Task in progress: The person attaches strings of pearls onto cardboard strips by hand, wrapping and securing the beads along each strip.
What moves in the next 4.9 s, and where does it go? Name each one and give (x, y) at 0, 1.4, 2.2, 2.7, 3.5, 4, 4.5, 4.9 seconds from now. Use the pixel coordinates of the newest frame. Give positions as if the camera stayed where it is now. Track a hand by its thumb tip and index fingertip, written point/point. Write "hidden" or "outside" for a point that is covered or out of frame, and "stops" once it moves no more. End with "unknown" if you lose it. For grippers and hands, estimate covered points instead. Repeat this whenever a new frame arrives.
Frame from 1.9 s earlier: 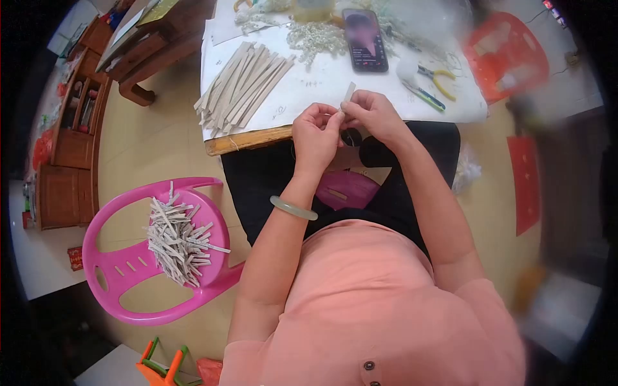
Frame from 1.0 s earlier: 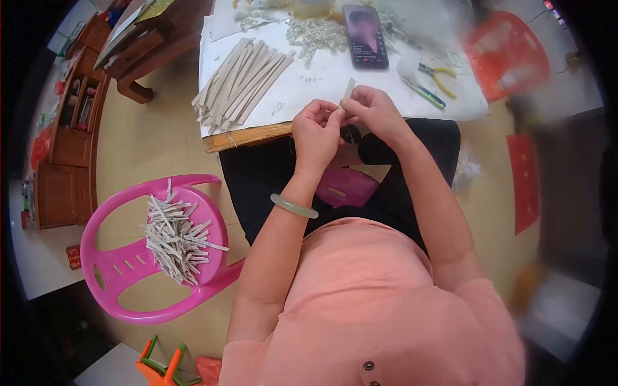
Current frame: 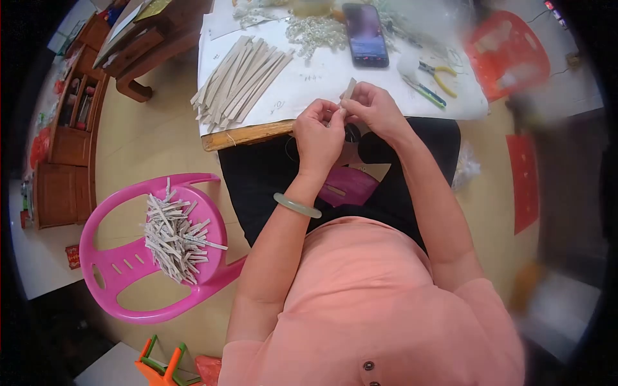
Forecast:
beige strip with pearls: (344, 100) (332, 108) (337, 142) (229, 148) (331, 150) stops
needle with white thread: hidden hidden hidden (381, 143) (344, 192) stops
left hand: (341, 112)/(339, 114) (326, 112)/(319, 111) (331, 157)/(330, 153) (226, 147)/(225, 145) (332, 154)/(328, 149) stops
right hand: (342, 101)/(342, 99) (334, 111)/(337, 104) (335, 154)/(338, 149) (549, 143)/(545, 136) (349, 157)/(346, 153) (351, 161)/(348, 155) stops

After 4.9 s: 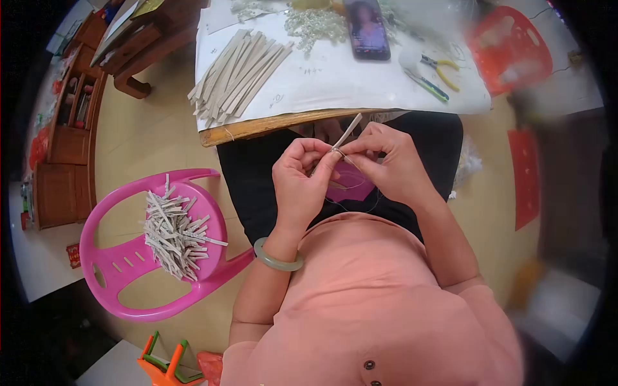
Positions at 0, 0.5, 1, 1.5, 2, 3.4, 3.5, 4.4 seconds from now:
beige strip with pearls: (334, 149) (334, 148) (334, 149) (335, 150) (337, 146) (327, 91) (329, 92) (342, 146)
needle with white thread: (350, 188) (348, 188) (347, 188) (346, 186) (346, 185) hidden hidden (323, 202)
left hand: (336, 152)/(330, 149) (334, 153)/(329, 149) (336, 151)/(330, 149) (333, 153)/(331, 150) (335, 149)/(333, 145) (325, 105)/(323, 105) (325, 107)/(325, 108) (334, 147)/(335, 140)
right hand: (354, 157)/(349, 149) (355, 156)/(349, 150) (352, 155)/(348, 148) (346, 156)/(344, 150) (348, 151)/(344, 146) (329, 92)/(330, 94) (331, 96)/(332, 95) (351, 132)/(342, 139)

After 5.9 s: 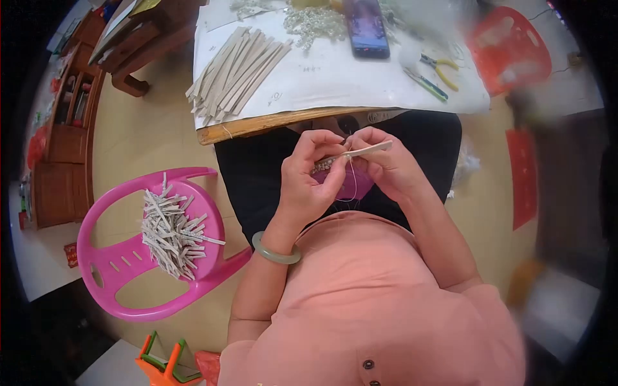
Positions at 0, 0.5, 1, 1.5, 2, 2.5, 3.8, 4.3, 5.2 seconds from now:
beige strip with pearls: (343, 156) (355, 182) (279, 138) (281, 133) (320, 146) (325, 148) (328, 101) (326, 97) (345, 140)
needle with white thread: (354, 181) (376, 194) (383, 130) (367, 135) (338, 145) (340, 149) (323, 139) (321, 144) (340, 144)
left hand: (341, 158)/(335, 139) (359, 183)/(360, 166) (272, 134)/(267, 123) (276, 130)/(275, 120) (318, 145)/(318, 135) (322, 148)/(323, 137) (322, 106)/(321, 104) (319, 100)/(316, 100) (342, 152)/(343, 146)
right hand: (356, 145)/(354, 141) (382, 120)/(381, 123) (497, 139)/(498, 138) (508, 150)/(505, 144) (344, 144)/(341, 139) (344, 151)/(337, 142) (334, 99)/(332, 103) (326, 91)/(329, 96) (343, 148)/(346, 143)

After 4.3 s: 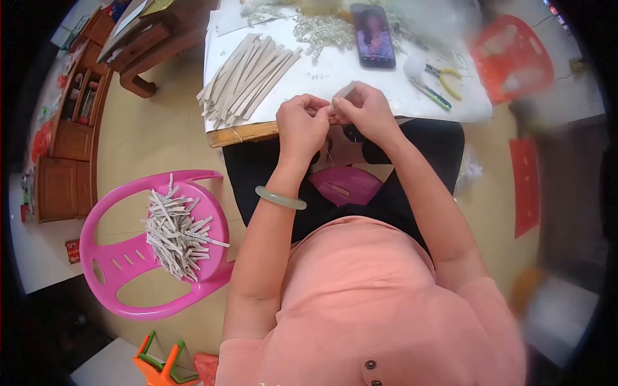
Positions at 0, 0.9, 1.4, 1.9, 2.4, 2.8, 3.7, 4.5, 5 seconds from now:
beige strip with pearls: (334, 104) (352, 147) (271, 139) (219, 149) (250, 154) (289, 153) (343, 158) (340, 167) (340, 167)
needle with white thread: (328, 150) (347, 150) (361, 151) (373, 149) (385, 156) (386, 156) (340, 134) (350, 134) (352, 137)
left hand: (327, 107)/(325, 107) (348, 158)/(350, 153) (269, 139)/(269, 137) (217, 150)/(217, 146) (250, 147)/(253, 145) (294, 146)/(291, 151) (335, 163)/(337, 158) (343, 168)/(343, 165) (342, 168)/(342, 166)
right hand: (334, 99)/(337, 103) (350, 154)/(353, 149) (457, 149)/(453, 153) (537, 163)/(531, 154) (543, 177)/(540, 172) (541, 167)/(536, 159) (359, 144)/(357, 143) (344, 160)/(348, 159) (350, 161)/(352, 158)

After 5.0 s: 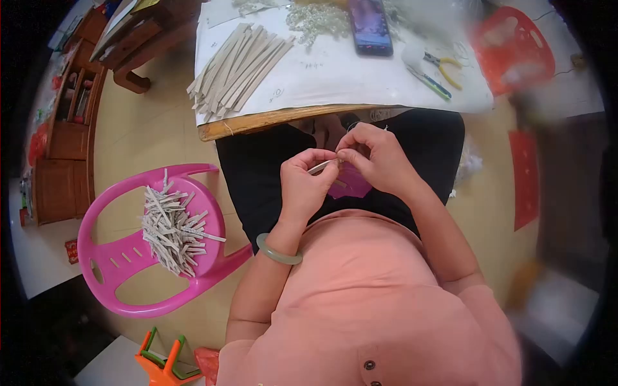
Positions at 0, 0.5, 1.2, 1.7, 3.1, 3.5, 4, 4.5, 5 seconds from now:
beige strip with pearls: (335, 159) (337, 149) (340, 151) (344, 142) (341, 150) (338, 141) (317, 139) (320, 143) (312, 148)
needle with white thread: (348, 127) (333, 142) (337, 144) (333, 140) hidden (403, 131) (431, 150) (425, 152) (425, 153)
left hand: (337, 160)/(337, 158) (330, 156)/(329, 151) (330, 158)/(331, 153) (329, 153)/(328, 149) (340, 157)/(338, 156) (324, 154)/(324, 153) (306, 149)/(306, 149) (306, 149)/(307, 150) (301, 154)/(301, 154)
right hand: (345, 153)/(347, 149) (352, 152)/(355, 149) (358, 144)/(359, 141) (352, 168)/(351, 165) (348, 154)/(348, 148) (490, 104)/(484, 99) (588, 169)/(587, 164) (574, 164)/(572, 161) (571, 161)/(568, 159)

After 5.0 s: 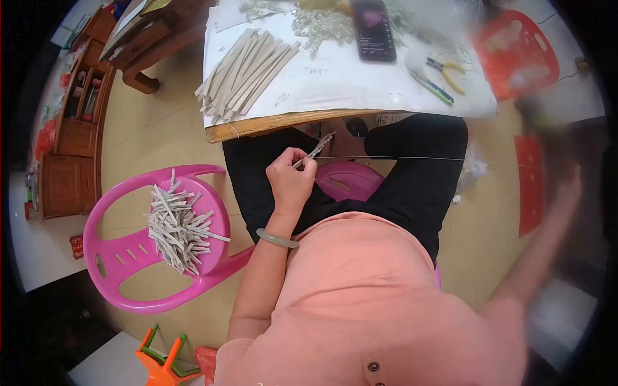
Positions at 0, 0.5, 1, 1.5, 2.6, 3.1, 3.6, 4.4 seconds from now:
beige strip with pearls: (316, 152) (332, 151) (346, 154) (348, 161) (350, 165) (351, 160) (348, 160) (346, 163)
needle with white thread: (430, 158) (402, 161) (356, 192) (383, 186) (426, 186) (426, 187) (425, 182) (384, 146)
left hand: (305, 157)/(305, 157) (322, 158)/(322, 150) (340, 165)/(344, 158) (342, 168)/(344, 163) (346, 168)/(347, 164) (342, 169)/(342, 161) (338, 163)/(338, 161) (341, 169)/(342, 166)
right hand: (575, 166)/(572, 164) (531, 136)/(524, 130) (350, 159)/(353, 159) (397, 147)/(392, 148) (356, 167)/(359, 159) (361, 169)/(358, 167) (352, 181)/(353, 177) (426, 114)/(413, 119)

